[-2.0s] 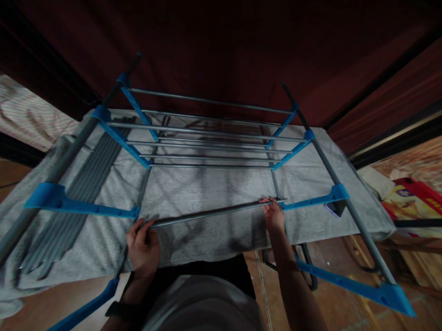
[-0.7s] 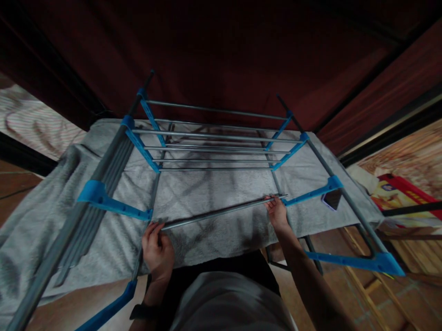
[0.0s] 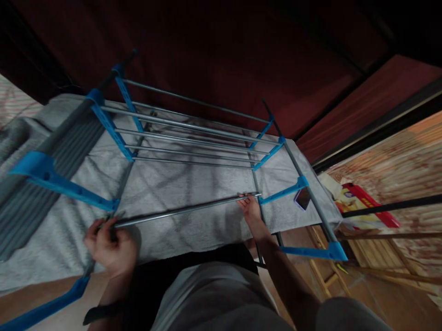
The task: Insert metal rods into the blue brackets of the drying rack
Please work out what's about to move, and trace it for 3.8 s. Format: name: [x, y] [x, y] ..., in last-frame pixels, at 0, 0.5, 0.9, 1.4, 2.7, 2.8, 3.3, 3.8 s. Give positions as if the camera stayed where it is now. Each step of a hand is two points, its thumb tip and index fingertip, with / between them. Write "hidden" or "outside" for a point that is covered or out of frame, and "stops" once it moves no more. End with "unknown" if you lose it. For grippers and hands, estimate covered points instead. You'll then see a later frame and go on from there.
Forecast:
grey metal rod: [191, 208] [192, 211] [189, 213] [192, 212] [199, 213] [198, 213] [201, 211] [199, 208]
left hand: [124, 229]/[119, 218] [122, 230]/[114, 220] [119, 230]/[117, 220] [126, 229]/[126, 220] [135, 235]/[139, 223] [136, 236]/[140, 223] [136, 234]/[139, 223] [134, 236]/[137, 226]
right hand: [248, 193]/[247, 195] [247, 199]/[246, 202] [248, 201]/[247, 202] [248, 202]/[246, 205] [233, 228]/[229, 217] stops

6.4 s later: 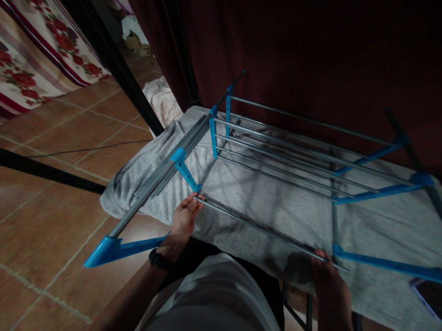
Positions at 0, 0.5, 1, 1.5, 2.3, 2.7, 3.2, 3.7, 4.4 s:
grey metal rod: [256, 225] [256, 226] [254, 223] [255, 232] [263, 178] [310, 214] [257, 223] [252, 221] [244, 216]
left hand: [199, 199]/[197, 195] [197, 197]/[194, 195] [210, 202]/[207, 203] [250, 229]/[246, 225] [290, 231]/[287, 204] [293, 229]/[298, 207] [254, 227]/[256, 220] [246, 225]/[249, 220] [233, 216]/[234, 214]

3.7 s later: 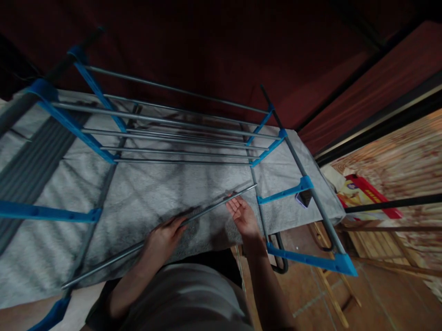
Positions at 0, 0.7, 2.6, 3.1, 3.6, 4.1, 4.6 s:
grey metal rod: [188, 218] [178, 217] [206, 213] [206, 215] [194, 218] [189, 221] [188, 219]
left hand: [183, 225]/[187, 219] [165, 225]/[168, 221] [172, 221]/[183, 215] [173, 221]/[182, 215] [160, 227]/[168, 223] [147, 231]/[152, 221] [140, 232]/[149, 217]
right hand: [237, 198]/[236, 197] [241, 200]/[244, 199] [266, 207]/[266, 209] unknown

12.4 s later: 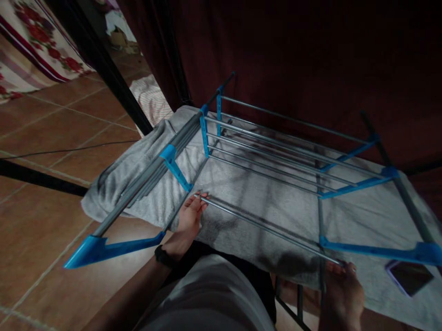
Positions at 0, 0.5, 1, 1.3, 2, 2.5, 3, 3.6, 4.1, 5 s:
grey metal rod: [257, 222] [255, 221] [248, 220] [244, 221] [244, 221] [252, 195] [248, 175] [265, 199] [248, 214] [244, 216]
left hand: [202, 196]/[200, 194] [200, 195]/[199, 194] [202, 197]/[199, 198] [211, 203]/[208, 205] [241, 219]/[235, 218] [275, 205]/[266, 190] [271, 204]/[265, 186] [257, 214]/[257, 205] [248, 218]/[249, 211] [226, 214]/[232, 213]

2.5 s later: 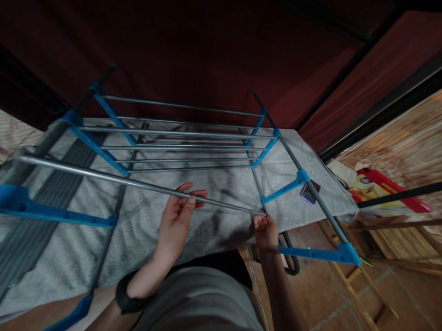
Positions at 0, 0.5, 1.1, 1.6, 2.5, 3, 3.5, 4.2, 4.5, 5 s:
grey metal rod: [188, 196] [172, 178] [200, 193] [194, 215] [194, 218] [194, 219] stops
left hand: [196, 197]/[190, 186] [196, 198]/[191, 183] [195, 212]/[196, 202] [194, 219]/[195, 211] [173, 227]/[181, 222] [169, 232]/[181, 220] [169, 231]/[180, 218] [169, 230]/[179, 218] [167, 231]/[177, 218] [168, 228]/[170, 220]
right hand: [265, 214]/[266, 215] [208, 232]/[207, 237] [199, 240]/[198, 241] [209, 227]/[208, 230] [238, 205]/[237, 204] [239, 206]/[238, 203] [239, 209]/[238, 207] [240, 210]/[238, 210] [242, 208]/[239, 209] [239, 206]/[238, 210]

